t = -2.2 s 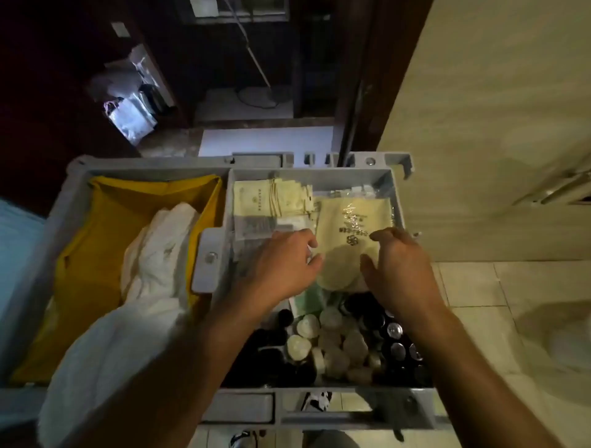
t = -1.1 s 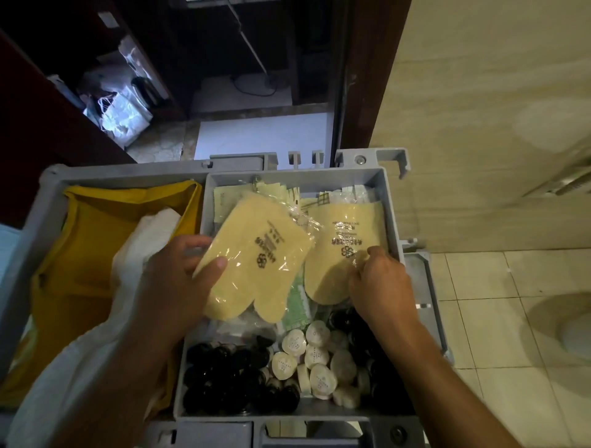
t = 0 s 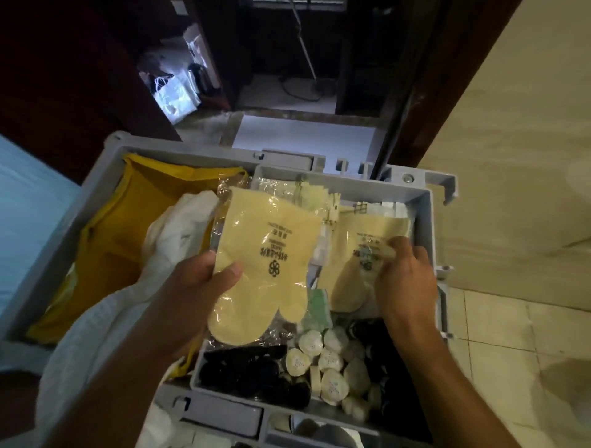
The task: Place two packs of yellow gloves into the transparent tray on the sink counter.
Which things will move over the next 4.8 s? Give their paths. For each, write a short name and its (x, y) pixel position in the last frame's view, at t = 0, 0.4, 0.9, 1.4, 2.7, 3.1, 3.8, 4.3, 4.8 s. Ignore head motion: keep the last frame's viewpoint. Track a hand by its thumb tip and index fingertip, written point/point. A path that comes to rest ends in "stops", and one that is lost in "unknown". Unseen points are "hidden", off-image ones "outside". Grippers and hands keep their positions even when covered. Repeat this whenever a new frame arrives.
yellow glove pack: (265, 261) (108, 314) hidden hidden hidden hidden hidden hidden hidden
yellow glove pack: (362, 257) (284, 265) hidden hidden hidden hidden hidden hidden hidden
left hand: (247, 265)/(253, 259) (86, 320)/(99, 291) unknown
right hand: (390, 267)/(393, 240) (275, 250)/(269, 256) unknown

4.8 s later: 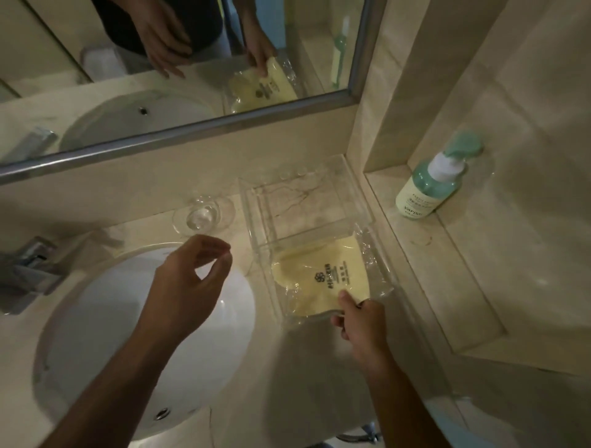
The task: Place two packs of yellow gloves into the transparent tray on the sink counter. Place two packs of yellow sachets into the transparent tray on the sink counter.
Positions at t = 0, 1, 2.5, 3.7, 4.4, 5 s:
left hand: (226, 254)/(229, 248) (248, 291)/(251, 279) unknown
right hand: (341, 294)/(338, 300) (338, 294)/(350, 293) unknown

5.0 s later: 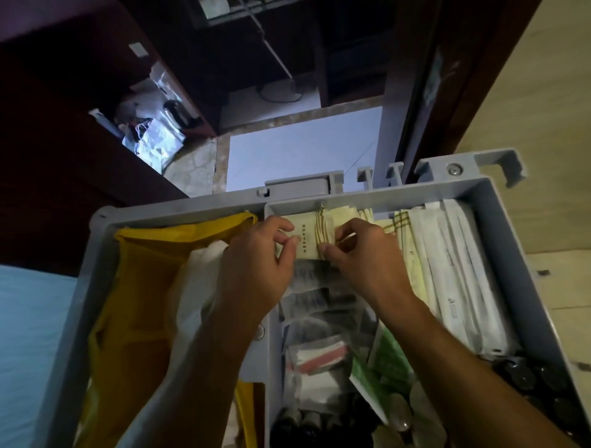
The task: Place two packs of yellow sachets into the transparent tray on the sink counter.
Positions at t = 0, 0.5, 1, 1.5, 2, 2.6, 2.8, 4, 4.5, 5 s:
pale yellow striped sachet: (308, 236) (320, 258) (258, 257) (237, 263) (238, 277) (83, 332) outside hidden hidden hidden
pale yellow striped sachet: hidden (292, 227) (318, 231) (307, 232) (316, 234) (243, 255) (34, 405) hidden hidden hidden
left hand: (295, 235)/(289, 228) (297, 225)/(290, 208) (242, 248)/(248, 254) (216, 257)/(220, 260) (210, 276)/(216, 273) (49, 385)/(5, 371) outside unknown
right hand: (320, 243)/(335, 242) (347, 231)/(350, 235) (346, 227)/(343, 234) (323, 235)/(336, 224) (332, 227)/(338, 231) (223, 223)/(215, 221) outside unknown

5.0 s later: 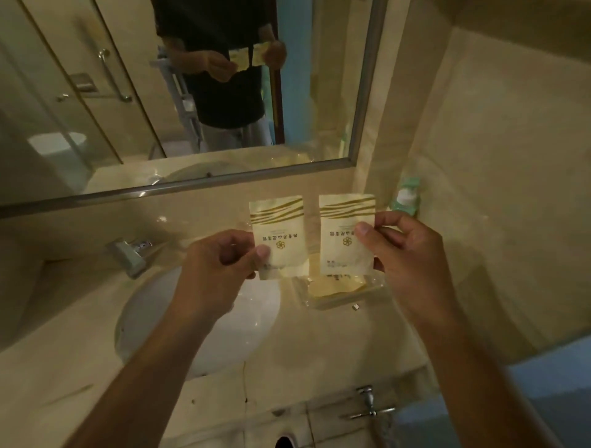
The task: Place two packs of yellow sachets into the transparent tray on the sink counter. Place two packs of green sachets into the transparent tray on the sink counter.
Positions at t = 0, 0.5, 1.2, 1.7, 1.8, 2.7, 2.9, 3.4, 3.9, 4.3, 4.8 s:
pale yellow striped sachet: (279, 237) (301, 242) (314, 269) (316, 273) (316, 273) (316, 267) (316, 267) hidden hidden hidden hidden
pale yellow striped sachet: (347, 234) (350, 243) (341, 268) (340, 272) (340, 272) (342, 261) (342, 261) hidden hidden hidden hidden
left hand: (263, 246)/(265, 244) (290, 251)/(289, 250) (308, 273)/(305, 273) (309, 275)/(302, 273) (309, 275)/(303, 273) (305, 199)/(298, 193) (320, 171)/(315, 162) (571, 276)/(564, 252) unknown
right hand: (357, 227)/(363, 224) (359, 239)/(362, 235) (348, 261)/(349, 258) (346, 263)/(348, 263) (346, 263)/(349, 262) (343, 207)/(347, 201) (357, 185)/(365, 178) outside unknown

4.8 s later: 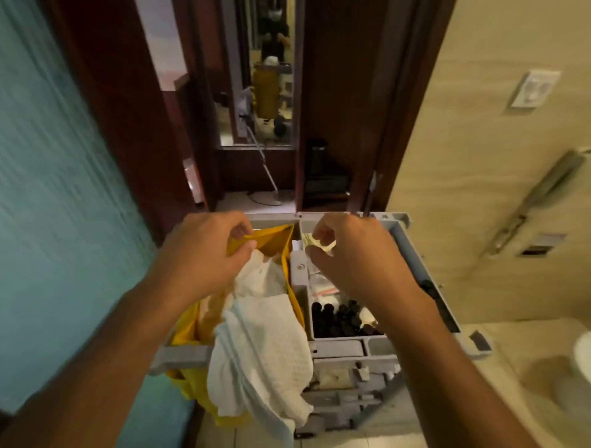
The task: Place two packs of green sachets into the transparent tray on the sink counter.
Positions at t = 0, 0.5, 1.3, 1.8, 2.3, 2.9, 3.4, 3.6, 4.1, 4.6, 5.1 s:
green sachet: hidden (366, 290) (366, 290) (366, 289) (349, 257) (346, 256) (338, 244) (325, 233) (231, 238) outside hidden
green sachet: hidden hidden hidden hidden (357, 276) (357, 270) (357, 265) (344, 238) (262, 227) outside hidden
left hand: (260, 242)/(254, 235) (320, 242)/(320, 234) (359, 276)/(357, 274) (359, 283)/(356, 282) (343, 252)/(342, 248) (337, 256)/(341, 249) (329, 240)/(332, 240) (315, 233)/(318, 230) (218, 240)/(220, 238) outside unknown
right hand: (305, 244)/(313, 235) (372, 256)/(379, 249) (380, 279)/(372, 274) (383, 274)/(375, 272) (349, 277)/(361, 288) (345, 282)/(369, 290) (358, 260)/(369, 266) (346, 234)/(348, 240) (266, 223)/(259, 228) outside unknown

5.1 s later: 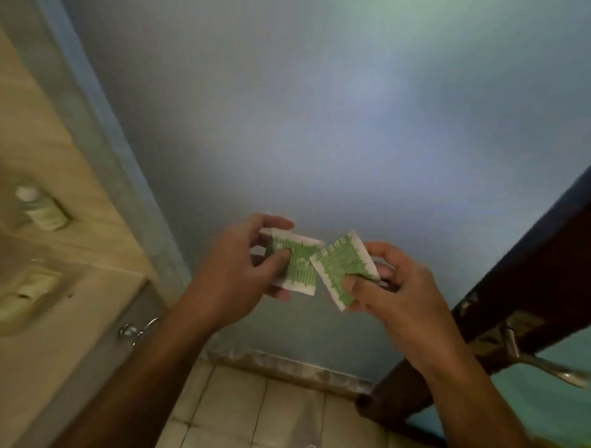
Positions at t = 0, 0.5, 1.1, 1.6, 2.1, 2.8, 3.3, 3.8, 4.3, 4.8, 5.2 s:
green sachet: (295, 262) (119, 225) outside outside outside outside outside outside outside outside hidden
green sachet: (345, 270) (178, 201) outside outside outside (26, 280) (30, 281) (20, 280) (20, 280) (20, 280) hidden
left hand: (285, 251)/(294, 231) (117, 231)/(120, 216) outside outside outside outside outside outside outside outside outside
right hand: (343, 281)/(347, 255) (182, 209)/(169, 201) (4, 192)/outside outside outside (29, 274)/(31, 273) (34, 272)/(39, 272) (26, 269)/(31, 266) outside outside outside

